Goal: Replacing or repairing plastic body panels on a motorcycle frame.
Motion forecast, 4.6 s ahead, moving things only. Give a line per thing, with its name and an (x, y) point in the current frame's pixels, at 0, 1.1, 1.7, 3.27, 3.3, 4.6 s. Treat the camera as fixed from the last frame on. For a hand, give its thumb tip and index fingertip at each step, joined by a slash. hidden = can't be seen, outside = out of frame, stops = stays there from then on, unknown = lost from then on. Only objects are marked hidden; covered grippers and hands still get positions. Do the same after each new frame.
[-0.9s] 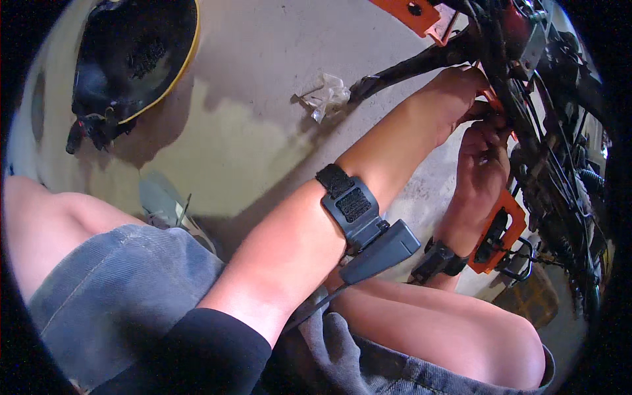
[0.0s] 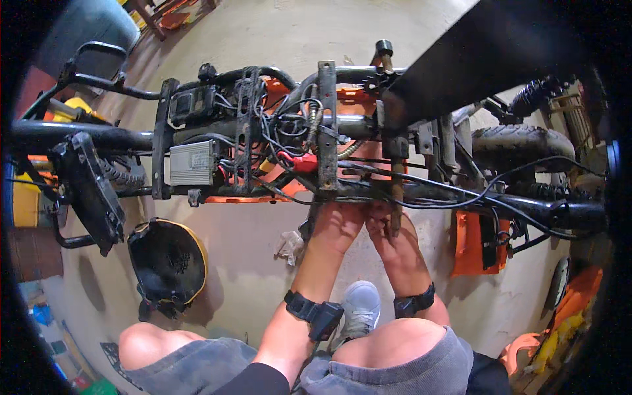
left hand: (340, 179)/(353, 169) (320, 172)/(355, 163) (342, 170)/(365, 163) (339, 172)/(356, 163) (339, 171)/(356, 161) (351, 167)/(364, 163)
right hand: (377, 216)/(370, 209) (392, 190)/(388, 184) (397, 187)/(388, 183) (395, 188)/(386, 184) (400, 183)/(389, 182) (397, 191)/(385, 189)

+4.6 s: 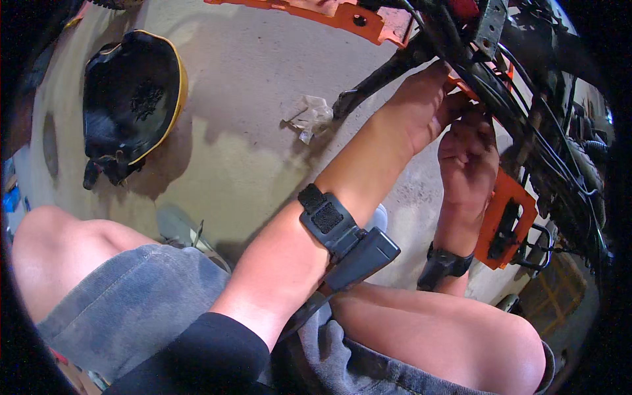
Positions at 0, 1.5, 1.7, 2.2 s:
right hand: (491, 122)/(482, 110) (478, 111)/(460, 110) (483, 112)/(463, 112) (482, 111)/(466, 105)

